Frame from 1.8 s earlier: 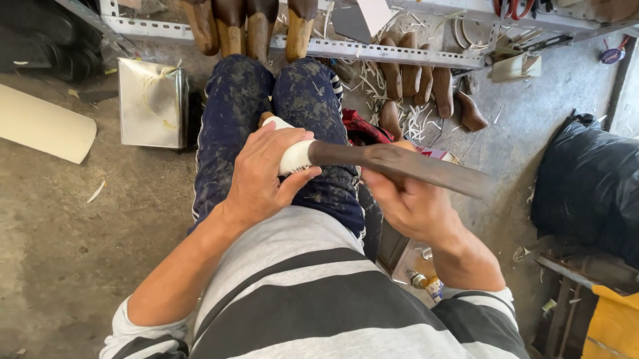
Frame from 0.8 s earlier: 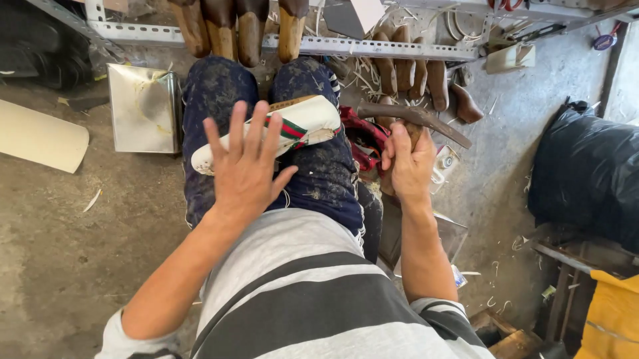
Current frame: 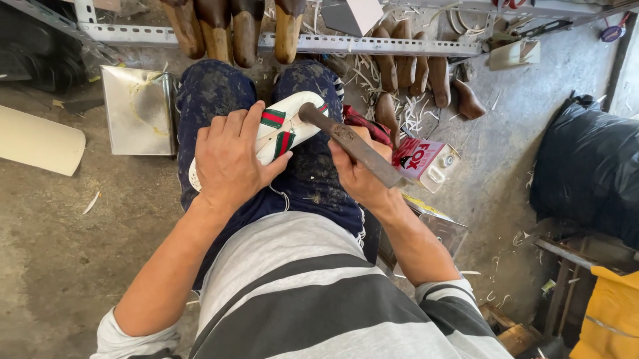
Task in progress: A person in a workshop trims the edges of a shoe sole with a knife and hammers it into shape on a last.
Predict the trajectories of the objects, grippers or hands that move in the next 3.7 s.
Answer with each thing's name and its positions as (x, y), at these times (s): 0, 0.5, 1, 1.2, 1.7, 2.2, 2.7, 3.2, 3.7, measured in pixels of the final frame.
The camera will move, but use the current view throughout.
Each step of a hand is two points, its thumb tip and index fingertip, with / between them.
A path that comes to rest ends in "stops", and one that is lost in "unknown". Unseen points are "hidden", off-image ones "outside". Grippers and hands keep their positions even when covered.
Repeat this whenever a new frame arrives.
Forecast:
metal hammer with wooden handle: (347, 142) (405, 142) (378, 140) (391, 134) (336, 171) (379, 145) (390, 132) (339, 195) (337, 194)
left hand: (289, 149)/(260, 104) (284, 151)/(257, 106) (284, 151)/(255, 107) (283, 150)/(253, 105) (283, 151)/(252, 106) (312, 146)/(278, 124) (320, 141)/(283, 125) (276, 100)/(263, 74) (279, 125)/(273, 76)
right hand: (333, 137)/(342, 141) (380, 143)/(368, 167) (377, 142)/(362, 166) (364, 134)/(351, 163) (324, 167)/(324, 161) (365, 151)/(360, 159) (364, 134)/(367, 134) (332, 202)/(332, 216) (351, 182)/(354, 184)

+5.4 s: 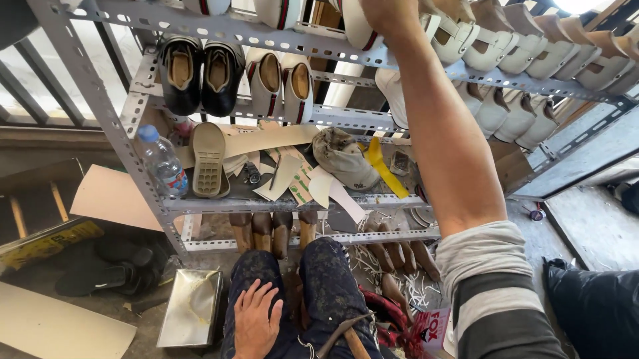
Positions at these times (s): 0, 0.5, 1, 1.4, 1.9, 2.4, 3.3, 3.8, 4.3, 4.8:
metal hammer with wooden handle: (347, 329) (347, 329) (364, 348) outside (396, 296) (369, 267) (375, 323) (364, 321) (357, 323) (363, 332)
white shoe with red-green stripe on a last: hidden (375, 175) (345, 289) (336, 278) (313, 309) (312, 302) (308, 304) (307, 306) (304, 308) (311, 299)
left hand: (280, 301)/(277, 290) (277, 270)/(268, 235) (359, 284)/(340, 238) (331, 257)/(319, 238) (314, 278)/(310, 271) (300, 264)/(307, 266) (301, 263)/(305, 261) (301, 265)/(305, 263) (311, 279)/(302, 265) (317, 282)/(310, 262)

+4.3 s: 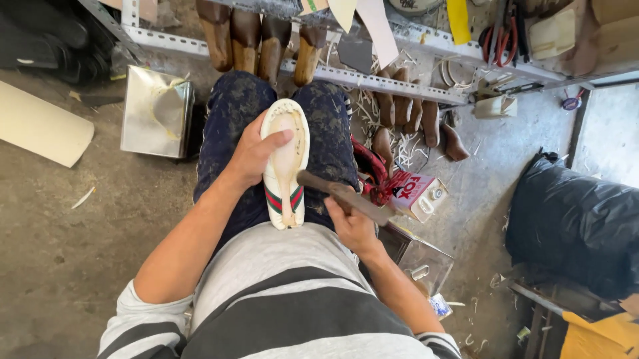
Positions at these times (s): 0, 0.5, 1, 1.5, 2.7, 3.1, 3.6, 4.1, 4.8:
white shoe with red-green stripe on a last: (285, 164) (295, 158) (306, 146) (317, 141) (315, 136) (312, 137) (310, 141) (311, 146) (311, 141)
dark flat-bladed knife: hidden hidden hidden (508, 18) (352, 138) (346, 116) (345, 114) (336, 106) (334, 113)
left hand: (300, 133)/(292, 107) (307, 140)/(303, 108) (317, 117)/(307, 101) (336, 115)/(323, 108) (330, 121)/(327, 111) (330, 119)/(326, 111) (328, 121)/(324, 114) (331, 123)/(324, 116) (305, 98)/(329, 114)
right hand: (324, 194)/(330, 206) (434, 117)/(435, 121) (494, 16)/(491, 14) (524, 15)/(519, 11) (352, 141)/(357, 148) (345, 122)/(351, 128) (344, 121)/(353, 125) (338, 113)/(346, 115) (340, 115)/(350, 117)

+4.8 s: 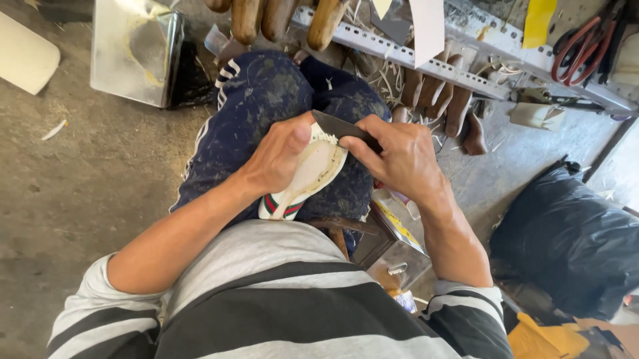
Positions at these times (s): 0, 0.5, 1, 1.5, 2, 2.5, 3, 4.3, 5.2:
metal hammer with wooden handle: (334, 226) (334, 226) (334, 226) (334, 226) (334, 226) (340, 216) (422, 207) (407, 211) (338, 207)
white shoe with red-green stripe on a last: (304, 172) (302, 169) (301, 165) (302, 164) (300, 169) (299, 159) (288, 153) (298, 151) (301, 162)
dark flat-bladed knife: (342, 130) (329, 125) (346, 139) (421, 171) (613, 12) hidden hidden hidden hidden
left hand: (305, 121)/(336, 133) (294, 121)/(321, 138) (292, 114)/(336, 122) (290, 111)/(332, 121) (326, 156)/(332, 125) (353, 174)/(362, 131) (329, 179)/(334, 125) (334, 187)/(334, 125) outside
right hand: (349, 137)/(362, 138) (336, 134)/(354, 134) (353, 144)/(372, 144) (412, 179)/(421, 176) (586, 20)/(625, 10) (325, 238)/(345, 222) (395, 210)/(395, 226) (384, 210)/(373, 231) (327, 215)/(343, 232)

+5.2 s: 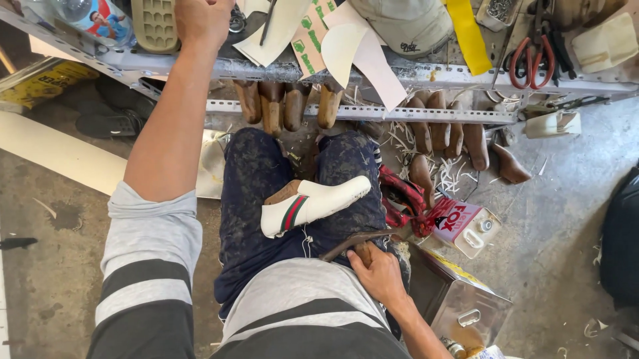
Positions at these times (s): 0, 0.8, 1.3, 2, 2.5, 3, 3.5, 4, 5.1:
metal hammer with wooden handle: (359, 242) (359, 237) (360, 238) (356, 237) (358, 241) (358, 239) (409, 212) (383, 206) (404, 198)
black wristwatch: (236, 20) (286, 202) (272, 201) (221, 54) hidden hidden hidden hidden hidden
left hand: outside/(218, 9) (284, 179)/(278, 171) (270, 179)/(265, 173) (211, 47)/(188, 51) unknown
right hand: (352, 253)/(371, 266) (352, 253)/(366, 263) (352, 251)/(366, 262) (350, 251)/(371, 264) (352, 251)/(370, 264) (354, 254)/(367, 264) (395, 222)/(396, 224) (367, 208)/(378, 206) (386, 206)/(388, 232)

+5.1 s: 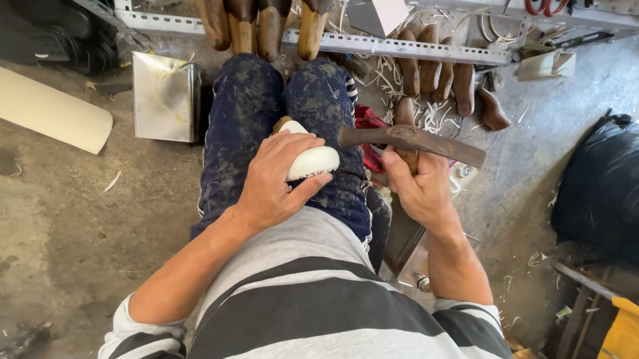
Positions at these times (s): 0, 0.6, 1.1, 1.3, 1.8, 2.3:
metal hammer with wooden handle: (407, 141) (387, 149) (429, 132) (432, 129) (360, 179) (468, 122)
white shoe with red-green stripe on a last: (304, 155) (289, 153) (270, 134) (271, 132) (279, 130) (279, 136)
left hand: (330, 178)/(321, 143) (306, 169)/(297, 140) (207, 146)/(185, 123) (227, 151)/(197, 126) (297, 159)/(278, 103) (310, 154)/(296, 108)
right hand: (389, 149)/(389, 179) (366, 160)/(370, 197) (416, 141)/(399, 165) (416, 140)/(405, 147) (356, 192)/(352, 200) (471, 136)/(449, 138)

